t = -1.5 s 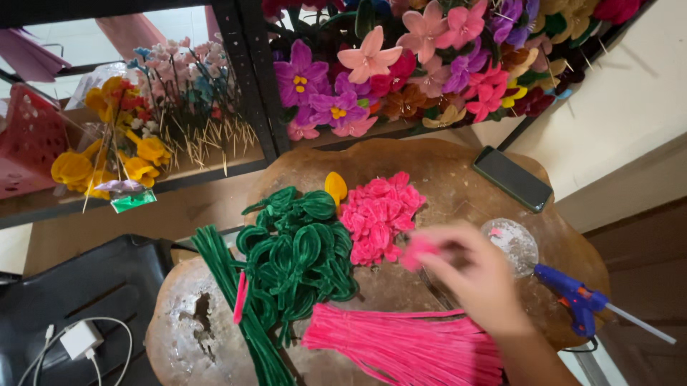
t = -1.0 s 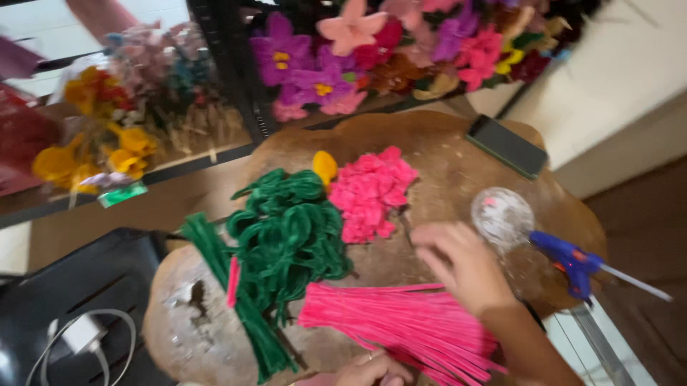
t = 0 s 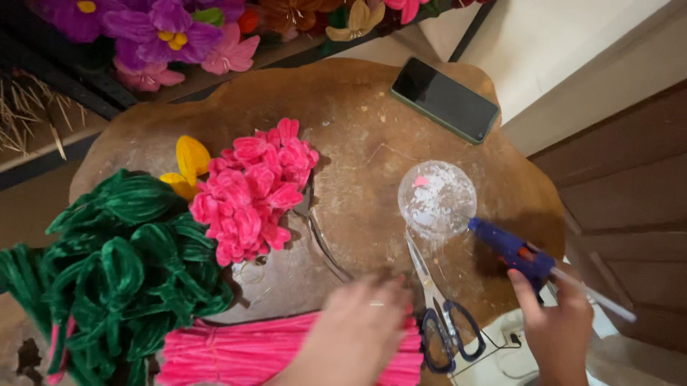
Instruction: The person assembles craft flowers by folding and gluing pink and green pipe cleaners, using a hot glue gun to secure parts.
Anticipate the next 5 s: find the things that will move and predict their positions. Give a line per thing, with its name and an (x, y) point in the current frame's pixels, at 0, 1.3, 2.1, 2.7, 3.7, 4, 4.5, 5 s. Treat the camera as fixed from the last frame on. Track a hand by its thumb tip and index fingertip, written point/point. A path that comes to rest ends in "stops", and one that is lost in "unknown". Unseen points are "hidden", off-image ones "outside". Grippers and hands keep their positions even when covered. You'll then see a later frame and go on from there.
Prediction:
blue hot glue gun: (521, 257) (546, 225) (549, 241) (541, 275) (539, 278) (538, 279) (537, 281) (544, 283)
clear round plastic lid: (437, 199) (437, 199) (440, 199) (458, 216) stops
left hand: (402, 329)/(410, 296) (458, 289)/(454, 255) (460, 256)/(460, 244) (418, 236)/(431, 220) (419, 279)/(431, 275) (425, 242)/(423, 257) (341, 260)/(357, 253) (270, 310)/(287, 292)
right hand: (516, 275)/(533, 265) (549, 240)/(561, 226) (547, 260)/(563, 247) (542, 294)/(557, 277) (536, 292)/(544, 279) (535, 293)/(544, 279) (535, 298)/(549, 279) (533, 303)/(554, 288)

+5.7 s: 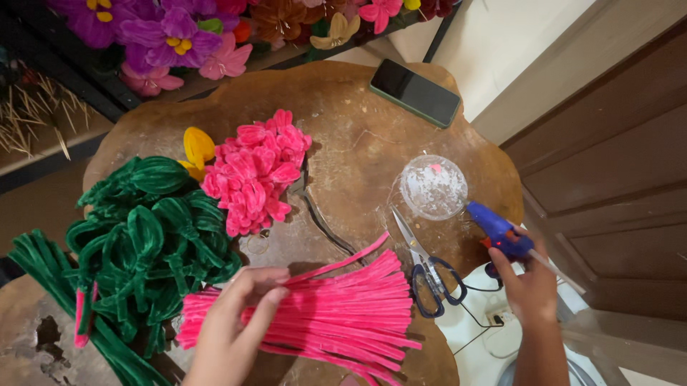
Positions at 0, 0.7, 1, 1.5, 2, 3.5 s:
blue hot glue gun: (502, 234) (511, 240) (510, 229) (466, 187) (473, 191) (473, 194)
clear round plastic lid: (434, 187) (438, 191) (435, 183) (404, 155) stops
bundle of pink pipe cleaners: (306, 316) (306, 316) (306, 316) (306, 316) (306, 316) (328, 321)
left hand: (278, 292)/(288, 279) (421, 153)/(428, 144) (434, 160)/(422, 147) (373, 131)/(380, 124) (354, 210)/(339, 194) (274, 312)/(266, 297)
right hand: (492, 252)/(513, 231) (501, 257)/(519, 232) (502, 247)/(521, 225) (464, 203)/(474, 179) (464, 215)/(479, 196) (381, 316)/(367, 296)

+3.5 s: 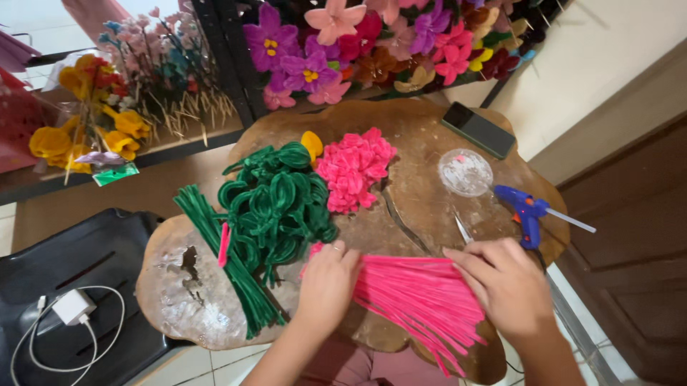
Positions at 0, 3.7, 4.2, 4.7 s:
bundle of pink pipe cleaners: (397, 289) (366, 281) stops
right hand: (457, 268)/(446, 252) (479, 208)/(486, 211) (479, 207)/(482, 206) (479, 205)/(475, 197)

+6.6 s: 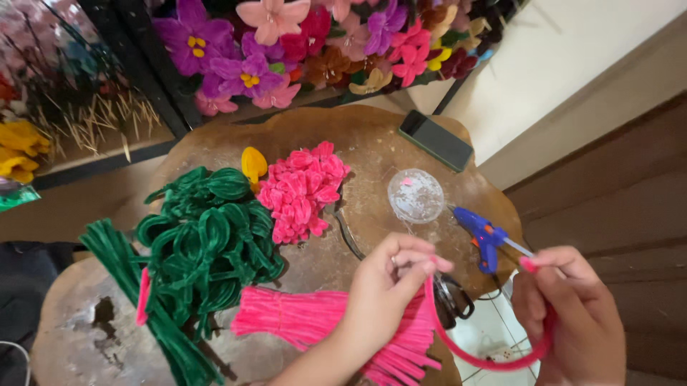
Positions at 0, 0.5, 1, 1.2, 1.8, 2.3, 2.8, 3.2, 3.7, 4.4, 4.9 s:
single pink pipe cleaner: (488, 365) outside outside outside outside outside outside outside outside outside (445, 385)
left hand: (432, 266)/(435, 253) outside outside outside outside outside outside outside outside outside outside
right hand: (536, 269)/(527, 270) outside outside outside outside outside outside outside outside outside outside

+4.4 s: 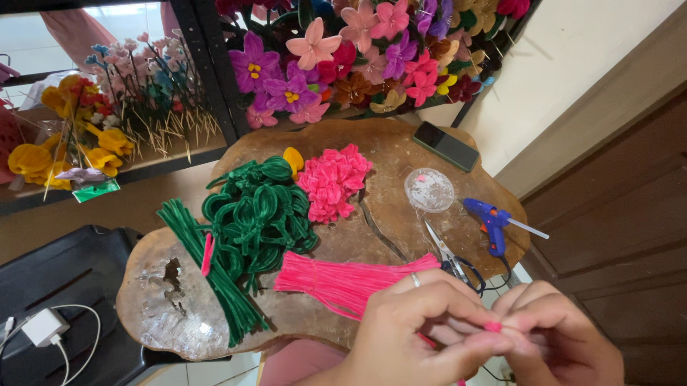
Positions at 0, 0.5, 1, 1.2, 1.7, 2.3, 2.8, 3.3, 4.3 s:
single pink pipe cleaner: (493, 327) (450, 278) (420, 306) (424, 347) (429, 369) (396, 333) (415, 327) (476, 340) (494, 338)
left hand: (512, 338)/(492, 322) (407, 250)/(402, 259) (389, 265)/(377, 276) (408, 298)/(399, 304) (414, 313)/(405, 323) (373, 289)/(366, 299) (368, 300)/(360, 315) (424, 383)/(419, 383) (427, 378)/(418, 380)
right hand: (504, 333)/(504, 325) (459, 321)/(456, 308) (466, 322)/(446, 322) (457, 313)/(434, 312) (418, 327)/(423, 332) (418, 366)/(423, 368) (462, 347)/(460, 346) (494, 315)/(478, 287) (436, 364)/(432, 357)

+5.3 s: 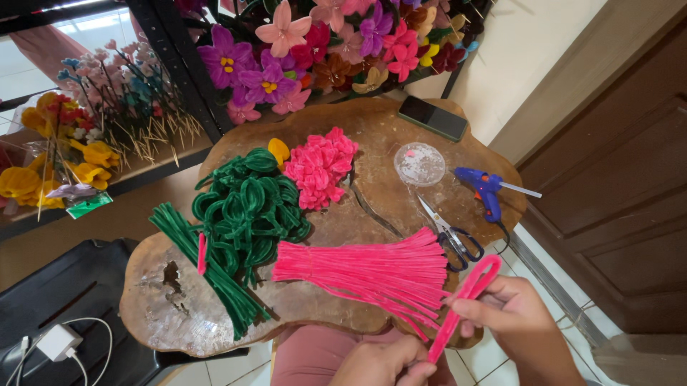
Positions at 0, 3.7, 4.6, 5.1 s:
single pink pipe cleaner: (464, 303) (431, 329) (405, 250) hidden
left hand: (431, 366)/(422, 362) (377, 360)/(369, 364) (406, 248)/(412, 242) unknown
right hand: (453, 306)/(446, 303) (494, 318)/(486, 303) (520, 279)/(506, 269) (492, 222)/(513, 213)

